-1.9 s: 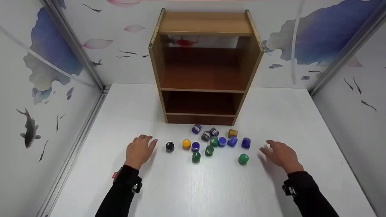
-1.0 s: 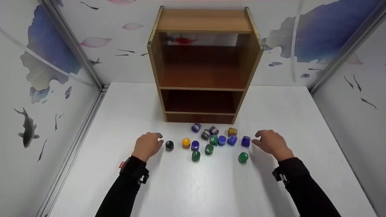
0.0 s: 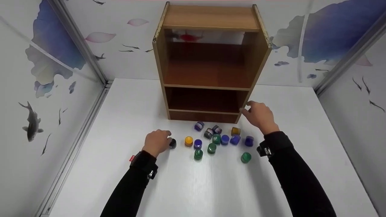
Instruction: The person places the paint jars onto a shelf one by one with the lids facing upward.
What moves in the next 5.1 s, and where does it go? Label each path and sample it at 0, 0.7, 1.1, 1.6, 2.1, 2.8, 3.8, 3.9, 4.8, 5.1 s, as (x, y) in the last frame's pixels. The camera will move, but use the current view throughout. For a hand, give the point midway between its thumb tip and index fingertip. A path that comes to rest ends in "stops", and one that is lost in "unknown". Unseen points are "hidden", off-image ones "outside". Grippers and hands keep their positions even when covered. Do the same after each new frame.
left hand: (175, 138) (179, 143) (178, 144) (178, 145) (177, 145) (178, 144) (179, 143) stops
right hand: (246, 109) (248, 102) (247, 104) (249, 94) (252, 93) stops

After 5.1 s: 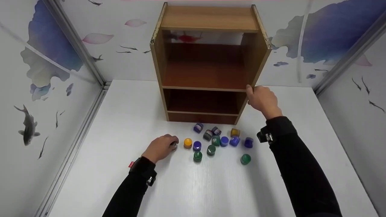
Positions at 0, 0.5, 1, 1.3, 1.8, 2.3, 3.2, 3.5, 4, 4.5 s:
black paint jar: (173, 144) (174, 140) (175, 134) (178, 128) (181, 115) (185, 97) (179, 79) hidden hidden hidden
left hand: (181, 145) (181, 142) (184, 136) (186, 130) (191, 117) (194, 98) (184, 79) (182, 75) stops

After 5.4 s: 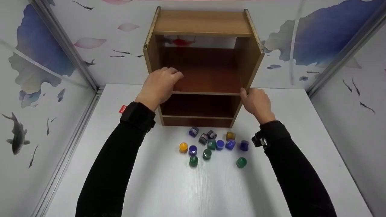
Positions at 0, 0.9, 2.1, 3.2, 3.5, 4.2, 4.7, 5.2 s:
left hand: (180, 81) (192, 125) (189, 145) (190, 148) stops

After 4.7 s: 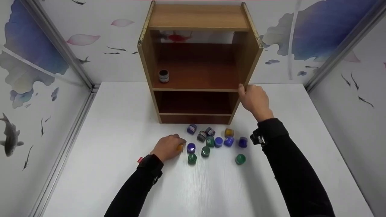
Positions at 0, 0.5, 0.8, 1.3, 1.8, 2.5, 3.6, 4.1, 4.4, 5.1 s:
yellow paint jar: (180, 148) (181, 148) (180, 145) (178, 145) (179, 145) (179, 145) hidden hidden hidden (180, 132)
left hand: (186, 146) (186, 147) (185, 144) (183, 145) (185, 145) (185, 144) (186, 143) (186, 141) (187, 138) (188, 133)

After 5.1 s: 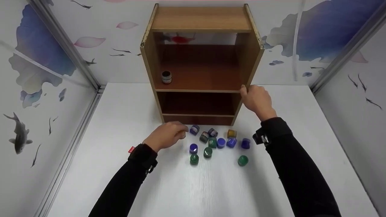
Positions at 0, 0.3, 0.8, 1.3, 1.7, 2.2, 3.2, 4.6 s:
yellow paint jar: (182, 132) (183, 131) (185, 129) (185, 122) (183, 108) (181, 91) (179, 77) (180, 78)
left hand: (190, 134) (190, 133) (192, 131) (193, 124) (193, 111) (191, 95) (187, 76) (186, 73)

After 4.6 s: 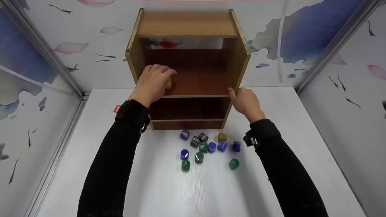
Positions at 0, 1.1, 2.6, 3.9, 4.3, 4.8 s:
left hand: (174, 78) (173, 104) (186, 136) (187, 137) (188, 139) (188, 136)

